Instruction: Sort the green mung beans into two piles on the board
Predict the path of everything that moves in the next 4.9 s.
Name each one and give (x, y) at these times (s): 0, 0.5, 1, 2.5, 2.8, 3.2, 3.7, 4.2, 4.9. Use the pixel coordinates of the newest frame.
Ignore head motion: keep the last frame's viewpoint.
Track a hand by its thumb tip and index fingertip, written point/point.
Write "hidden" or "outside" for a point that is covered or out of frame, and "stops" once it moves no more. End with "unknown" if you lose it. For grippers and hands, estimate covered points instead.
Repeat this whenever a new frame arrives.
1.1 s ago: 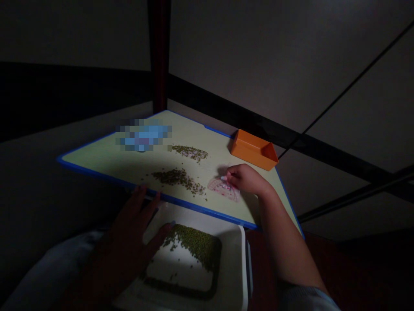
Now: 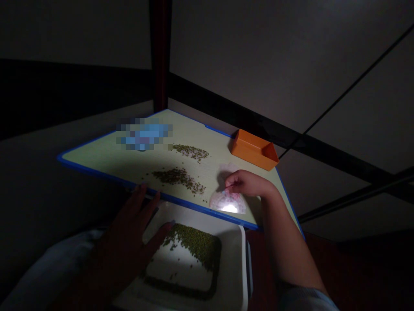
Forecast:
pink transparent protractor: (228, 203) (225, 198) (224, 202) (223, 194) (224, 195) (224, 195) (223, 202) (220, 200) (220, 198)
right hand: (226, 192)/(231, 196) (225, 189)/(229, 192) (221, 193)/(229, 195) (221, 184)/(228, 189) (223, 186)/(228, 192) (223, 186)/(229, 192) (221, 193)/(227, 195) (219, 192)/(225, 196) (219, 189)/(225, 194)

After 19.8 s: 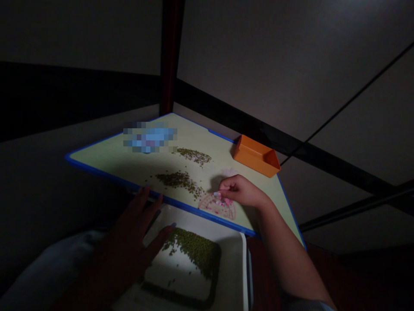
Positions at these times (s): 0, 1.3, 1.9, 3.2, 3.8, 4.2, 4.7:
pink transparent protractor: (217, 206) (221, 196) (220, 200) (218, 204) (227, 198) (227, 201) (228, 202)
right hand: (216, 196)/(224, 202) (221, 187)/(228, 194) (220, 191)/(226, 199) (217, 194)/(225, 201) (226, 189)/(233, 195) (226, 193)/(232, 198) (228, 193)/(232, 199)

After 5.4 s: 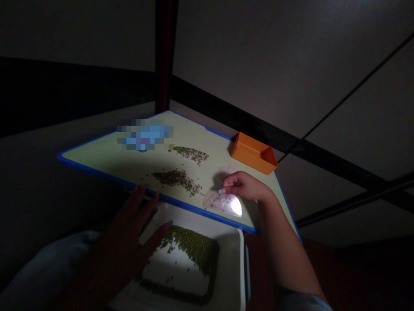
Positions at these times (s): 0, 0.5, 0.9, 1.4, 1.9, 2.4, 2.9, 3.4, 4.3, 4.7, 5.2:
pink transparent protractor: (223, 203) (224, 204) (222, 203) (222, 194) (222, 191) (224, 181) (213, 180) (217, 191) (227, 193) (224, 189) (221, 188)
right hand: (221, 193)/(227, 198) (221, 194)/(227, 198) (220, 195)/(226, 198) (222, 184)/(230, 190) (224, 182)/(230, 188) (229, 172)/(231, 177) (216, 171)/(218, 175) (217, 181)/(221, 187) (229, 184)/(232, 188) (227, 180)/(232, 186) (222, 178)/(229, 185)

